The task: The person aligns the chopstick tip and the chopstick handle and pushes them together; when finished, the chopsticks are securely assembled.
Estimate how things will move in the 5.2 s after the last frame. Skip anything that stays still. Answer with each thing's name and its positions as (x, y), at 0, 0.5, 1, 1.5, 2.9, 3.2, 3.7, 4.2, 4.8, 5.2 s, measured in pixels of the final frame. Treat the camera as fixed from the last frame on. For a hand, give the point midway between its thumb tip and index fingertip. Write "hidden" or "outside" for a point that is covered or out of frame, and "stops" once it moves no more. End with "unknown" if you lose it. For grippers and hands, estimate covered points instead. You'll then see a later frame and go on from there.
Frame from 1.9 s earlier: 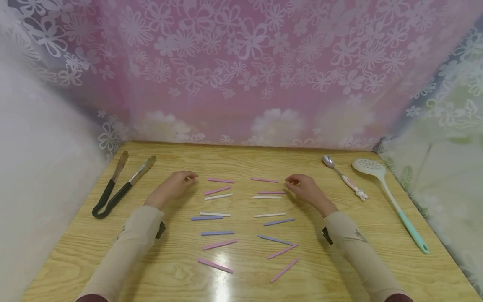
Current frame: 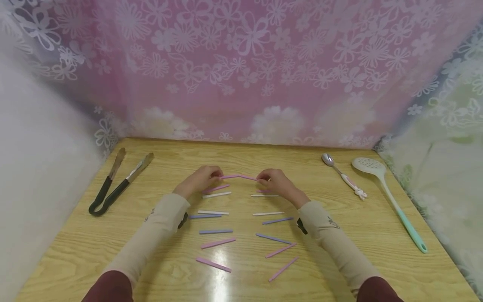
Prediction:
left hand: (227, 178) (227, 178) (229, 178) (231, 177) (229, 175) (227, 175) (226, 176) (225, 174) (219, 187) (218, 190)
right hand: (262, 181) (263, 180) (260, 180) (259, 179) (263, 177) (261, 177) (263, 177) (264, 176) (274, 191) (275, 192)

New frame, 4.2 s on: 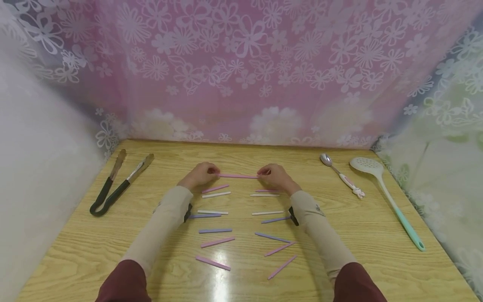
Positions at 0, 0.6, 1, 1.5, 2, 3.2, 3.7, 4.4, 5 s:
pink chopstick handle: (216, 189) (216, 189) (218, 188) (222, 185) (230, 183) (229, 183) (229, 181) (229, 179) (223, 178)
pink chopstick tip: (267, 190) (267, 190) (265, 191) (263, 186) (252, 182) stops
left hand: (225, 174) (219, 187) (218, 190) (222, 186) (230, 184) (231, 182) (230, 181) (229, 178) (224, 178)
right hand: (263, 176) (273, 190) (274, 192) (271, 187) (259, 183) (257, 183) (256, 182) (253, 179) (261, 179)

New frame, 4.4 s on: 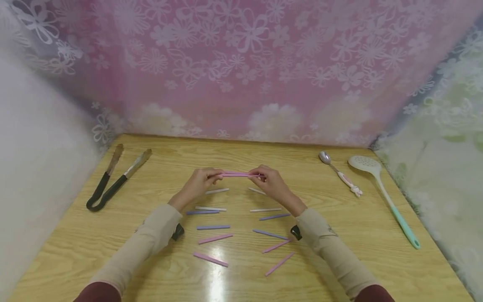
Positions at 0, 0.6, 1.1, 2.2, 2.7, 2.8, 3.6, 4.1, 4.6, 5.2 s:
white chopstick handle: (217, 191) (217, 191) (217, 191) (217, 191) (217, 191) (217, 191) (216, 192) (219, 190) (225, 185) (225, 188)
white chopstick tip: (260, 192) (260, 192) (260, 192) (260, 192) (260, 192) (260, 192) (260, 192) (257, 189) (249, 187) (250, 187)
left hand: (228, 175) (223, 175) (223, 177) (222, 178) (221, 177) (220, 177) (217, 194) (219, 191) (224, 187) (225, 188)
right hand: (253, 176) (260, 176) (262, 179) (259, 180) (260, 178) (260, 179) (267, 194) (264, 191) (257, 189) (257, 188)

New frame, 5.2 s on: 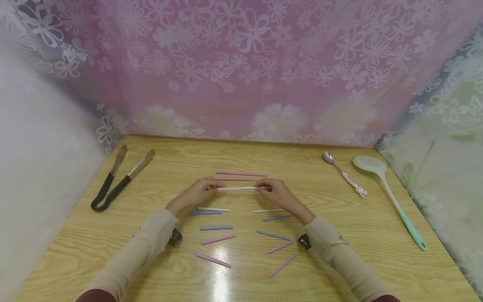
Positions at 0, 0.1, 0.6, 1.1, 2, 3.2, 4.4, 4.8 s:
left hand: (228, 189) (228, 189) (229, 187) (229, 184) (228, 183) (226, 189) (223, 187) (216, 195)
right hand: (260, 188) (259, 188) (257, 188) (257, 186) (257, 185) (260, 191) (263, 189) (270, 200)

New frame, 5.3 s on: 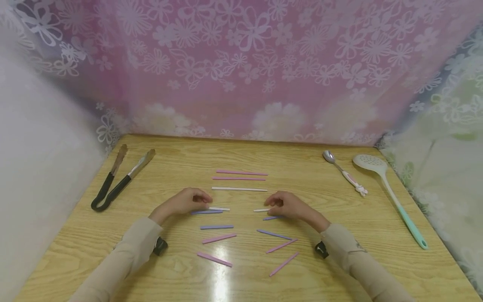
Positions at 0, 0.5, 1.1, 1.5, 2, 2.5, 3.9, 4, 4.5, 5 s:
white chopstick handle: (217, 209) (217, 208) (218, 203) (224, 198) (228, 198) (228, 196) (231, 196) (231, 196) (230, 198) (229, 193)
white chopstick tip: (265, 210) (264, 209) (264, 205) (256, 199) (251, 198) (253, 196) (255, 197) (255, 197) (255, 199) (253, 194)
left hand: (216, 203) (216, 207) (217, 202) (222, 199) (225, 198) (226, 197) (231, 198) (230, 198) (230, 199) (227, 194)
right hand: (272, 208) (272, 210) (272, 206) (264, 200) (259, 200) (260, 197) (261, 199) (260, 199) (260, 201) (261, 195)

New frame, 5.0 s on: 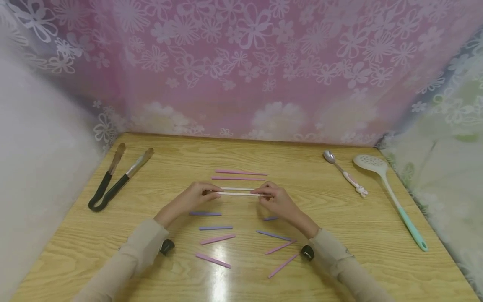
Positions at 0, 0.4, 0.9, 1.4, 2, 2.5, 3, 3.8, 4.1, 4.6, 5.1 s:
blue chopstick handle: (205, 213) (205, 213) (205, 213) (205, 213) (205, 213) (205, 213) (205, 213) (205, 213) (209, 215) (218, 211) (225, 212)
blue chopstick tip: (271, 219) (271, 219) (271, 219) (271, 219) (271, 219) (271, 219) (271, 219) (271, 219) (274, 218) (265, 212) (249, 211)
left hand: (226, 194) (225, 195) (224, 199) (224, 198) (224, 198) (225, 198) (219, 196) (212, 214) (210, 214) (220, 213) (227, 213)
right hand: (261, 196) (263, 196) (260, 198) (259, 198) (258, 197) (259, 197) (269, 195) (281, 217) (281, 217) (272, 213) (258, 213)

